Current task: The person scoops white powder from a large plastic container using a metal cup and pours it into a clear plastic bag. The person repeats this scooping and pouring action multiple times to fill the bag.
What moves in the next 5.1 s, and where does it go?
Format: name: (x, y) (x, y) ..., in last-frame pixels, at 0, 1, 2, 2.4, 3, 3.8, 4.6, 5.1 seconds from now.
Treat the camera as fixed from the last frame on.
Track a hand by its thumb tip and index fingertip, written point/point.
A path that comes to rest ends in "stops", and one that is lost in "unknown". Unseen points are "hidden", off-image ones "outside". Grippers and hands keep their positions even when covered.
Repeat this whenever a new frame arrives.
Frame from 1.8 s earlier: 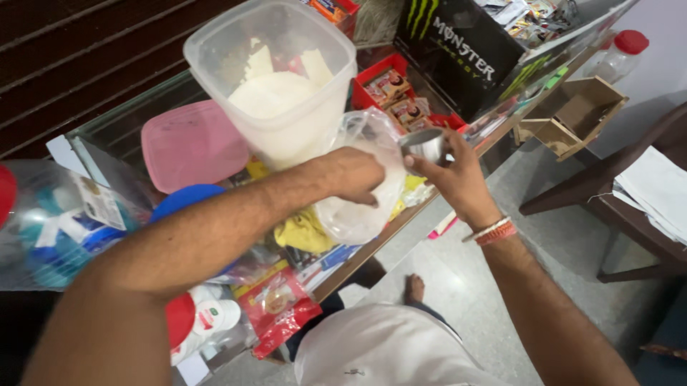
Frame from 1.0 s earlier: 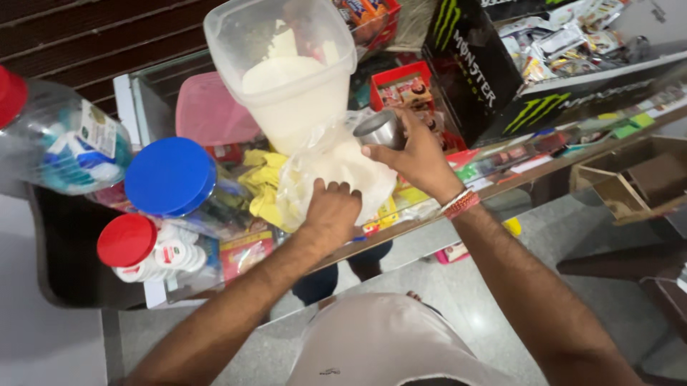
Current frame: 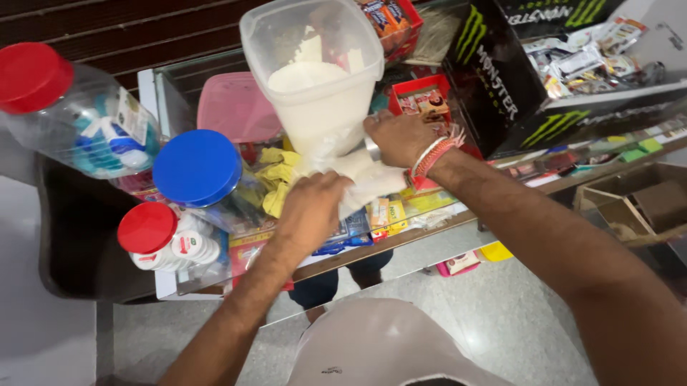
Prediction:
small metal cup: (372, 146) (367, 169) (367, 175) (364, 177) (357, 180) (358, 171) (345, 23) outside
clear plastic bag of white powder: (349, 177) (357, 182) (365, 180) (365, 178) (373, 177) (367, 181) stops
left hand: (338, 196)/(348, 186) (324, 192)/(315, 187) (329, 196)/(322, 187) (318, 179)/(330, 175) (334, 174)/(342, 175) (323, 177)/(321, 140) (288, 124)/(283, 74) (284, 122)/(278, 83)
right hand: (390, 146)/(376, 123) (364, 186)/(363, 156) (355, 189)/(379, 163) (351, 188)/(377, 172) (359, 177)/(361, 181) (383, 166)/(373, 166) (352, 7)/outside (326, 50)/outside

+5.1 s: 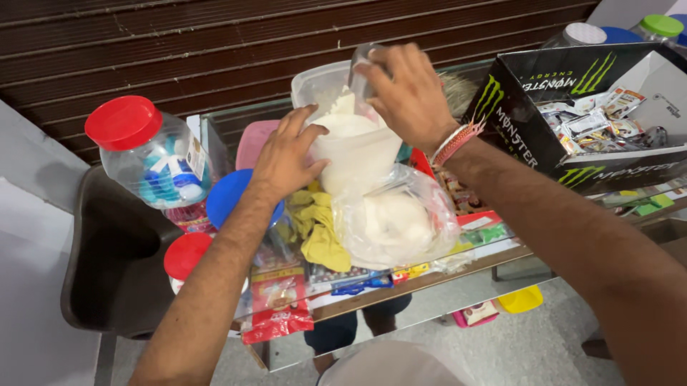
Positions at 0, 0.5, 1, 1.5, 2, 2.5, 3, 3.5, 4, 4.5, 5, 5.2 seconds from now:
small metal cup: (365, 71) (412, 138) (407, 197) (398, 197) (378, 209) (385, 224) (387, 224) (388, 224) (389, 221) (395, 207) (405, 119) (386, 80)
left hand: (325, 165)/(324, 133) (324, 166)/(323, 135) (333, 162)/(328, 127) (370, 216)/(340, 192) (361, 224)/(353, 216) (363, 240)/(356, 236) (383, 221)/(388, 219) (356, 225)/(358, 213) (355, 228)/(329, 199) (360, 193)/(354, 159) (326, 170)/(330, 129) (327, 165)/(326, 120)
right hand: (369, 108)/(360, 69) (441, 131)/(432, 147) (399, 212)/(414, 184) (392, 210)/(407, 184) (381, 226)/(380, 196) (383, 243)/(390, 207) (389, 228)/(398, 217) (404, 224)/(405, 216) (410, 224)/(406, 219) (421, 202)/(410, 204) (435, 107)/(423, 117) (404, 70)/(408, 69)

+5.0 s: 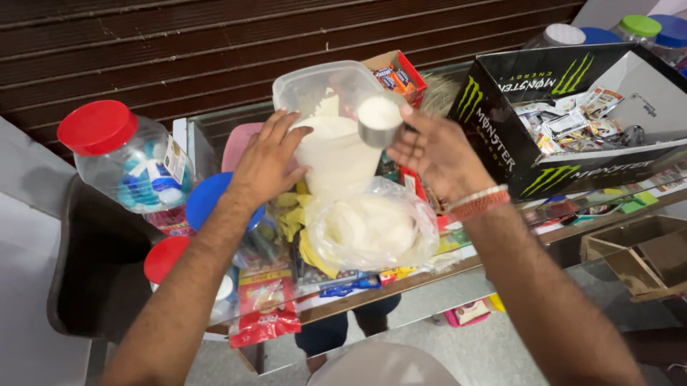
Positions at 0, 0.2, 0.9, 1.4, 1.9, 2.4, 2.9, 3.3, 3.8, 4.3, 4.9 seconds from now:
small metal cup: (379, 121) (360, 82) (311, 92) (312, 118) (312, 122) (345, 119) (307, 124) (344, 114) (346, 120) (327, 101) (305, 106)
left hand: (305, 172)/(306, 131) (306, 168)/(303, 122) (303, 168)/(296, 116) stops
right hand: (407, 109)/(397, 118) (376, 73)/(382, 72) (326, 107)/(302, 84) (323, 132)/(301, 102) (309, 141)/(306, 116) (353, 135)/(338, 114) (312, 141)/(291, 113) (350, 132)/(344, 105) (350, 141)/(357, 129) (323, 115)/(336, 94) (302, 122)/(307, 107)

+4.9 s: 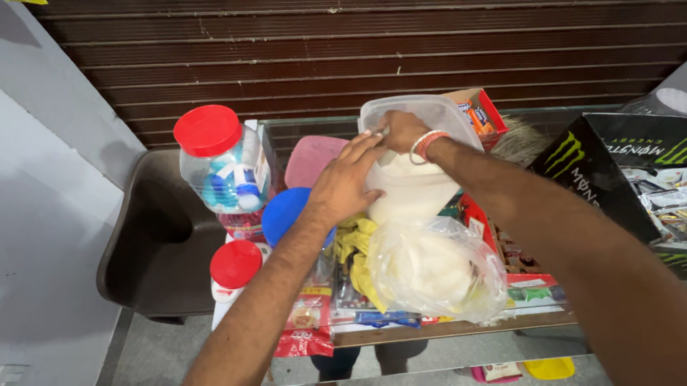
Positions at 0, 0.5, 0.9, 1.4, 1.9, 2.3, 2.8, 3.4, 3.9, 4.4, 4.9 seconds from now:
small metal cup: (383, 129) (420, 142) (409, 166) (399, 139) (432, 135) (470, 135) (487, 251) (455, 275) (457, 282) (464, 286) (464, 288)
left hand: (380, 196)/(385, 148) (379, 198)/(382, 152) (379, 199)/(383, 153) (381, 197)/(384, 150) (378, 195)/(383, 148) (377, 195)/(384, 150) (387, 198)/(398, 150) (428, 263)/(417, 247) (390, 258)/(385, 242) (407, 261)/(403, 242) (417, 301)/(391, 284)
right hand: (378, 145)/(383, 130) (426, 158)/(411, 128) (394, 173)/(404, 167) (396, 155)/(396, 129) (434, 148)/(431, 114) (491, 134)/(486, 128) (505, 262)/(495, 243) (448, 293)/(469, 262) (452, 302)/(473, 267) (466, 309)/(477, 272) (466, 308)/(475, 269)

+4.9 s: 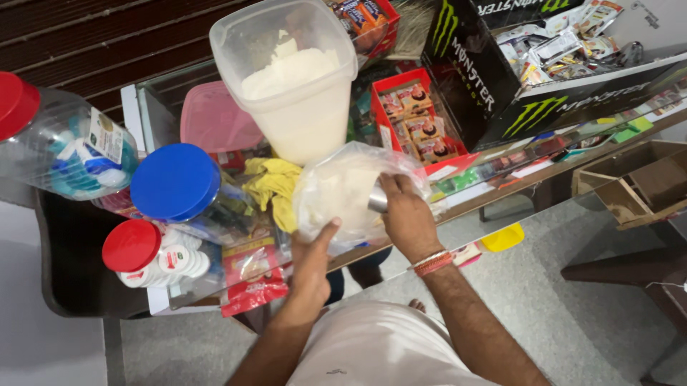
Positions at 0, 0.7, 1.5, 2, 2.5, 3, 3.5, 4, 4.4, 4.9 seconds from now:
small metal cup: (379, 197) (377, 192) (371, 189) (369, 183) (364, 179) (358, 173) (351, 175) (347, 177) stops
clear plastic bag of white powder: (352, 195) (344, 182) (352, 185) (350, 177) (355, 175) (349, 179) (356, 174) (354, 175) (334, 178) (335, 182)
left hand: (335, 224)/(314, 216) (301, 185)/(305, 170) (336, 200)/(322, 177) (308, 175)/(315, 176) (320, 169)/(330, 164) (309, 193)/(315, 191) (308, 167)/(315, 167) (310, 168)/(317, 169) (286, 169)/(290, 154) (292, 164)/(269, 135)
right hand: (386, 215)/(384, 175) (391, 203)/(385, 173) (388, 198)/(375, 169) (377, 198)/(372, 164) (356, 189)/(367, 165) (357, 188)/(365, 157) (346, 193)/(364, 169) (353, 176)/(352, 176) (362, 173)/(355, 170) (365, 176)/(358, 171)

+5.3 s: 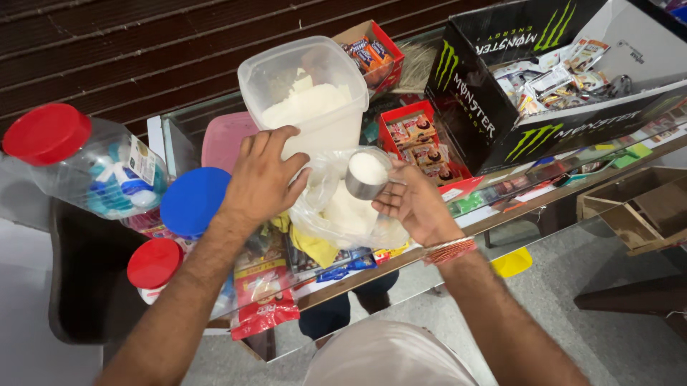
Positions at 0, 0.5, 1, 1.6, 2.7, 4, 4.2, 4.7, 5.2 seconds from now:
small metal cup: (367, 174) (336, 83) (287, 61) (332, 69) (361, 185) (353, 208) (349, 207) (352, 205) (364, 199)
clear plastic bag of white powder: (346, 204) (346, 204) (346, 204) (346, 204) (346, 204) (358, 194) (353, 195) (360, 200) (360, 200)
left hand: (306, 175)/(304, 160) (278, 158)/(274, 124) (272, 157)/(268, 126) (269, 158)/(266, 129) (309, 206)/(277, 173) (329, 198)/(334, 191) (316, 198)/(308, 192) (331, 205)/(331, 193) (322, 206)/(321, 170)
right hand: (396, 171)/(383, 163) (362, 70)/(355, 65) (304, 79)/(279, 40) (354, 55)/(357, 64) (368, 200)/(364, 173) (363, 208)/(368, 199) (364, 202)/(369, 194) (373, 196)/(373, 189) (390, 193)/(385, 187)

